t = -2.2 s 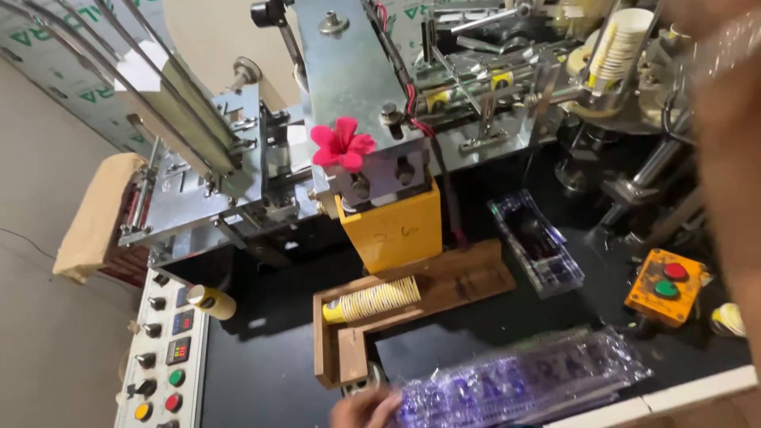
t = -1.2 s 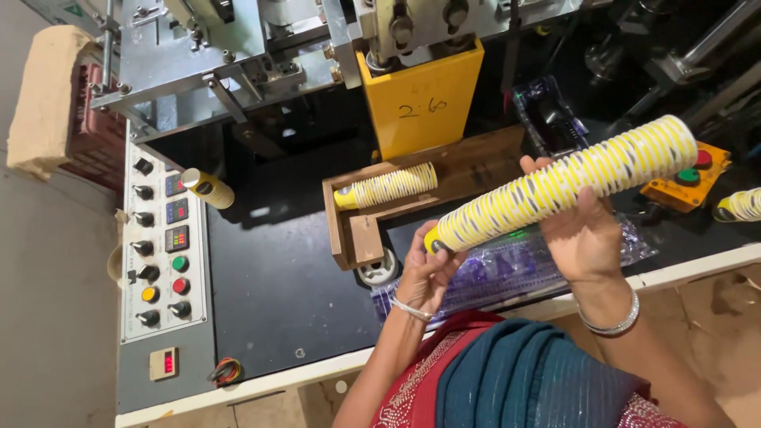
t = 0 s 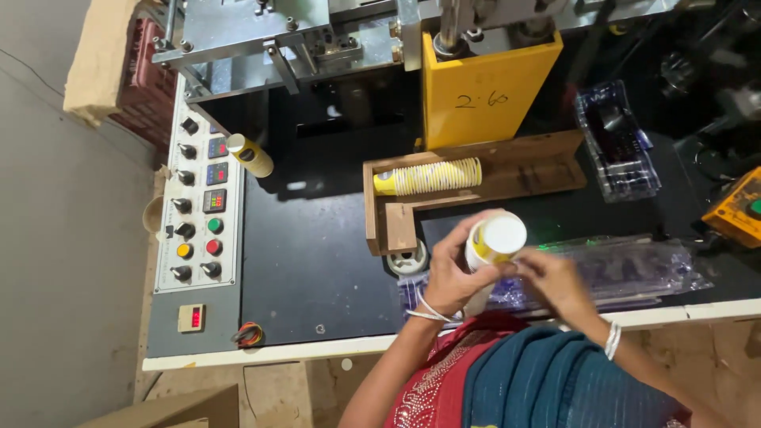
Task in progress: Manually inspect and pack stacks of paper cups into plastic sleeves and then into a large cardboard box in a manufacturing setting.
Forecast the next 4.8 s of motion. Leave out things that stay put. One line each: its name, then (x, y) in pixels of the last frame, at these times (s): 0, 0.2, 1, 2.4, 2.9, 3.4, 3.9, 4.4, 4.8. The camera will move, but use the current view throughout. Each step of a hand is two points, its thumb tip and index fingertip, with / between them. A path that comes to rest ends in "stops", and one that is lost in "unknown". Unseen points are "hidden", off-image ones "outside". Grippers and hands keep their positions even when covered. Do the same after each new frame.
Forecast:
stack of yellow paper cups: (491, 252) (506, 253) (500, 272) (484, 286) (483, 279) (475, 285) (485, 287) (491, 250) (507, 248)
short stack of yellow paper cups: hidden hidden (581, 189) (547, 224) (575, 201) (533, 204) (545, 154) (533, 147) (533, 147)
left hand: (503, 269)/(495, 215) (515, 279)/(507, 226) (515, 295)/(500, 250) (503, 305)/(489, 267) (498, 300)/(484, 265) (492, 300)/(480, 264) (498, 307)/(488, 271) (501, 265)/(491, 230) (517, 274)/(503, 233)
right hand: (516, 272)/(508, 258) (533, 271)/(537, 201) (528, 259)/(542, 201) (504, 277)/(521, 227) (501, 280)/(529, 218) (498, 268)/(532, 211) (549, 189)/(550, 148) (554, 198)/(574, 143) (545, 233)/(559, 173)

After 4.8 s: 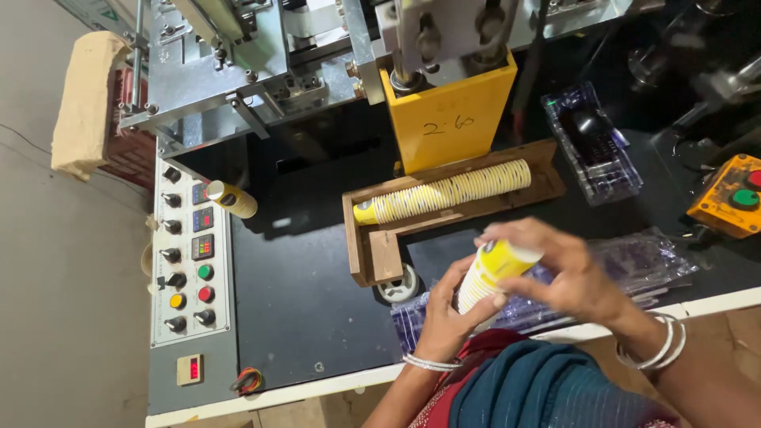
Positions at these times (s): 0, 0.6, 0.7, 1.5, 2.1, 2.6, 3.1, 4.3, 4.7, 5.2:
stack of yellow paper cups: (487, 277) (483, 290) (491, 281) (491, 281) (480, 283) (488, 273) (485, 264) (458, 240) (473, 234) (473, 234)
stack of yellow paper cups: (435, 194) (435, 194) (435, 194) (435, 194) (435, 194) (435, 194) (435, 194) (435, 194) (458, 191) (453, 196)
left hand: (503, 299)/(486, 256) (506, 309)/(479, 261) (510, 310)/(479, 262) (506, 308)/(464, 261) (502, 304)/(457, 249) (499, 304)/(459, 250) (487, 302)/(453, 248) (432, 255)/(433, 241) (435, 232)/(441, 215) (436, 220)/(445, 195)
right hand: (519, 264)/(524, 202) (526, 271)/(560, 201) (534, 265)/(585, 193) (525, 267)/(603, 182) (510, 278)/(592, 200) (529, 259)/(634, 182) (484, 293)/(503, 221) (470, 258)/(495, 218) (522, 211)/(551, 175) (489, 222)/(498, 180)

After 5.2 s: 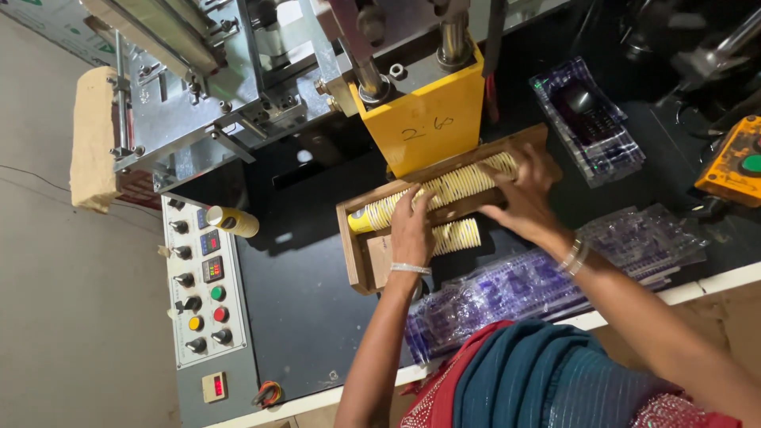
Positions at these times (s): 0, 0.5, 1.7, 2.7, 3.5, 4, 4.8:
stack of yellow paper cups: (435, 193) (391, 212) (393, 215) (401, 191) stops
short stack of yellow paper cups: (484, 175) (490, 177) (522, 151) stops
single yellow paper cup: hidden hidden (485, 196) (518, 230) (499, 239) (501, 251) (469, 264)
white paper disc: hidden hidden hidden hidden (520, 242) (525, 242) (597, 207)
left hand: (424, 218)/(428, 192) (437, 209)/(436, 180) (428, 229)/(416, 191) (498, 233)/(496, 235) (489, 252)/(481, 255) (495, 268)/(484, 269) (458, 264)/(464, 256)
right hand: (480, 212)/(483, 168) (472, 201)/(479, 165) (509, 184)/(500, 185) (530, 212)/(518, 213) (530, 240)/(535, 235) (528, 240)/(531, 229) (617, 191)/(613, 193)

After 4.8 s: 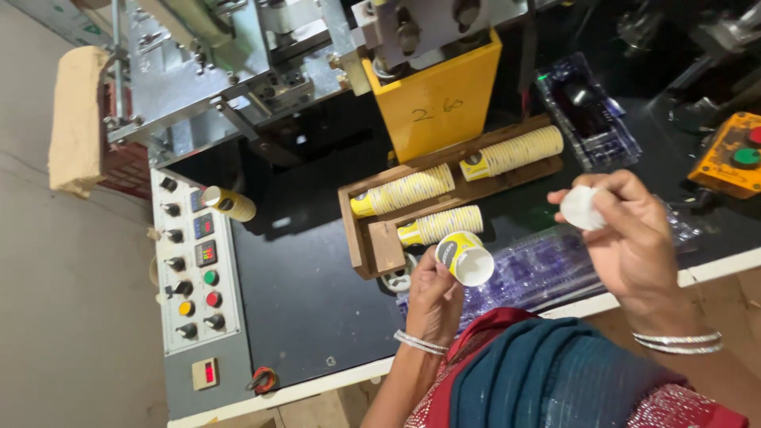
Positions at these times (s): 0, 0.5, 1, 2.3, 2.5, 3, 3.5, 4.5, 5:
stack of yellow paper cups: (403, 191) (403, 191) (403, 191) (403, 191) (403, 191) (403, 191) (411, 174) stops
short stack of yellow paper cups: (512, 153) (512, 153) (512, 153) (512, 153) (512, 153) (512, 153) (451, 164) hidden hidden
single yellow paper cup: (465, 258) (462, 274) (462, 262) hidden hidden (205, 205) stops
white paper disc: (583, 207) (498, 265) (497, 257) (523, 239) hidden hidden hidden hidden hidden
left hand: (451, 262)/(456, 255) (431, 271)/(440, 270) (433, 289)/(430, 247) (224, 208)/(207, 200) (220, 222)/(206, 209) (275, 187)/(267, 190) (395, 190)/(396, 183) (453, 174)/(473, 146) (435, 197)/(434, 171)
right hand: (601, 192)/(597, 193) (475, 289)/(463, 262) (469, 270)/(466, 267) (505, 232)/(501, 225) (570, 211)/(578, 236) (549, 194)/(575, 174) (484, 175)/(503, 149) (485, 157)/(486, 154) (531, 169)/(539, 157)

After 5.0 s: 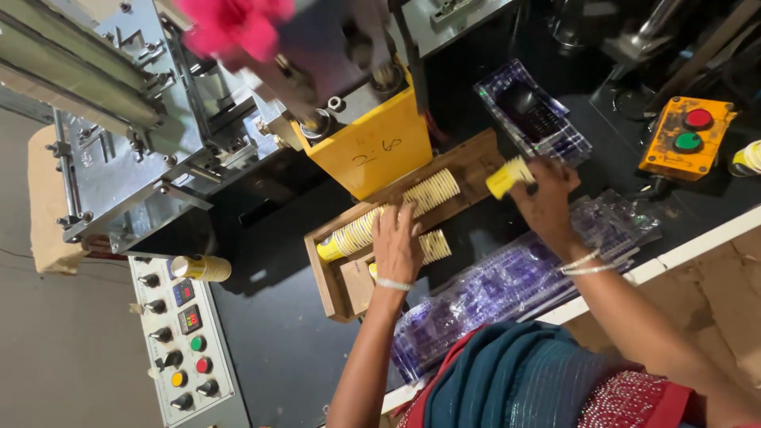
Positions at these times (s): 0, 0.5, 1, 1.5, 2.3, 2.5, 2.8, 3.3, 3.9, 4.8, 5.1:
stack of yellow paper cups: (428, 248) (414, 255) (399, 287) stops
stack of yellow paper cups: (390, 214) (387, 225) (387, 225) (387, 225) (387, 225) (387, 225) (387, 225) (387, 225) (407, 223) (421, 352) (420, 357)
clear plastic sleeve with purple print: hidden hidden (523, 277) (514, 277) (483, 276) (467, 289) (469, 284) (444, 315) (361, 265) (334, 267) (347, 257)
left hand: (419, 233)/(412, 207) (391, 288)/(373, 253) (459, 307)/(440, 274) (430, 325)/(420, 314) (381, 299)/(397, 289) (384, 307)/(402, 293) (408, 318)/(413, 305) (384, 297)/(386, 297) (318, 258)/(318, 256) (289, 306)/(289, 304) (306, 319)/(306, 304)
right hand: (516, 183)/(523, 170) (474, 230)/(477, 224) (539, 224)/(565, 184) (586, 198)/(584, 194) (459, 290)/(442, 289) (459, 288)/(449, 287) (457, 282)/(450, 279) (462, 318)/(449, 325) (466, 260)/(457, 219) (372, 343)/(339, 329) (368, 349)/(335, 338)

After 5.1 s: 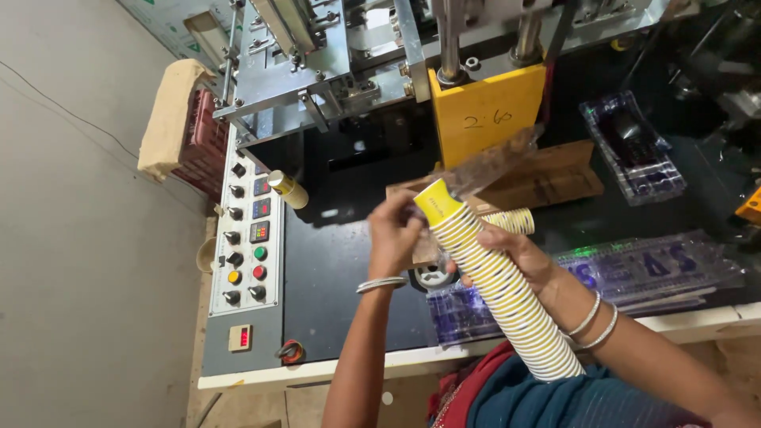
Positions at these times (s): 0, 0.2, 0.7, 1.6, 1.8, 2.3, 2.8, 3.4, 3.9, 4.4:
stack of yellow paper cups: (499, 283) (499, 287) (542, 283) (531, 280) (539, 246) (545, 244) (555, 266) (555, 283) (581, 271) (413, 207)
clear plastic sleeve with purple print: (478, 170) (471, 165) (526, 222) (525, 270) (535, 246) (553, 274) (539, 259) (555, 247) (568, 262) (435, 210)
left hand: (414, 216)/(420, 202) (412, 200)/(416, 191) (538, 298)/(541, 287) (530, 355)/(536, 352) (555, 275)/(553, 279) (555, 174)/(552, 188) (516, 156)/(517, 163) (517, 197)/(518, 205) (479, 238)/(479, 200) (455, 292)/(457, 293)
right hand: (480, 233)/(444, 227) (468, 239)/(441, 231) (548, 251)/(532, 247) (583, 354)/(583, 356) (604, 313)/(620, 295) (623, 381)/(601, 276) (601, 303)/(594, 295) (602, 224)/(597, 203) (624, 234)/(589, 213) (467, 186)/(461, 187)

